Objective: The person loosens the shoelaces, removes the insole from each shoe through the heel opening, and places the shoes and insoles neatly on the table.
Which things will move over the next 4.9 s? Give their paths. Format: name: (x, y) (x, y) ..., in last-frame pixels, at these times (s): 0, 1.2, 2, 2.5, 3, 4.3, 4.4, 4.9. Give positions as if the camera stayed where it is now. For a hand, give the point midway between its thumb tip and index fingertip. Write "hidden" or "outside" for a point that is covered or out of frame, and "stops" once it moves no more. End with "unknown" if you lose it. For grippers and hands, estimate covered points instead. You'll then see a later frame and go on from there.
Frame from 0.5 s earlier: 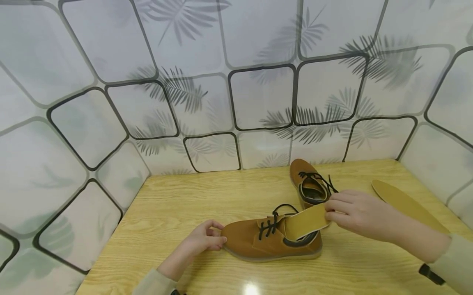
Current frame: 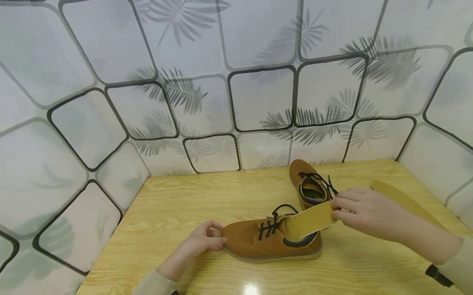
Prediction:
tan insole: (305, 222) (309, 223) (314, 219) (319, 217) (328, 212) (362, 182) (363, 181) (380, 175)
right hand: (334, 213) (347, 212) (355, 207) (362, 204) (374, 197) (418, 170) (420, 169) (439, 167)

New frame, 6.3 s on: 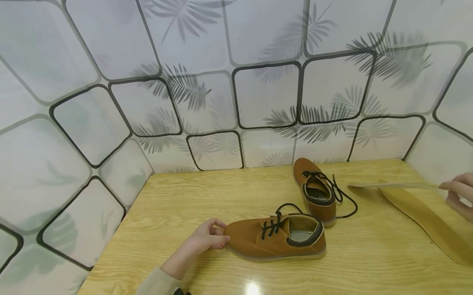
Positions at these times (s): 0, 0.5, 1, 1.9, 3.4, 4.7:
tan insole: (399, 185) (390, 194) (386, 203) (385, 213) (388, 216) (388, 216)
right hand: (445, 188) (429, 208) (421, 228) (415, 248) unknown

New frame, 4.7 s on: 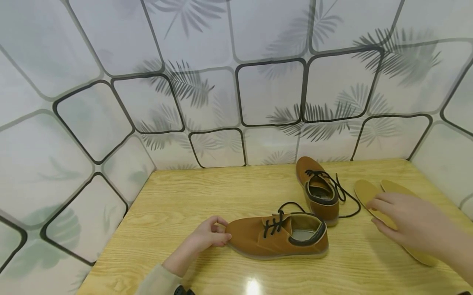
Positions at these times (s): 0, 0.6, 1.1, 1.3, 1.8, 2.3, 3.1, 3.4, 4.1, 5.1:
brown shoe with black laces: (278, 235) (278, 236) (278, 235) (278, 236) (278, 235) (278, 235) (277, 235) (277, 235) (277, 231) (276, 217)
left hand: (231, 231) (231, 231) (230, 231) (230, 231) (230, 231) (231, 231) (231, 231) (231, 231) (231, 212) (239, 187)
right hand: (368, 216) (346, 215) (335, 218) (329, 220) (324, 225) (316, 226) (313, 228) (313, 229) (311, 235) (301, 230)

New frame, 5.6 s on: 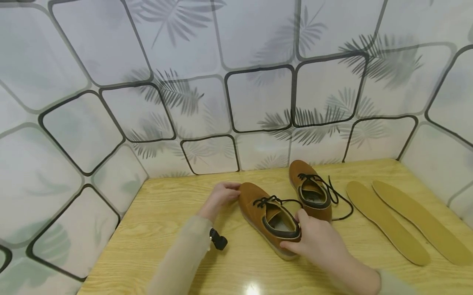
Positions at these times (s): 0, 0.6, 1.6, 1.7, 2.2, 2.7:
brown shoe with black laces: (270, 219) (269, 216) (265, 205) (265, 204) (265, 199) (266, 196)
left hand: (240, 189) (244, 187) (248, 183) (249, 182) (250, 179) (252, 179)
right hand: (288, 235) (284, 230) (273, 217) (273, 215) (271, 209) (272, 206)

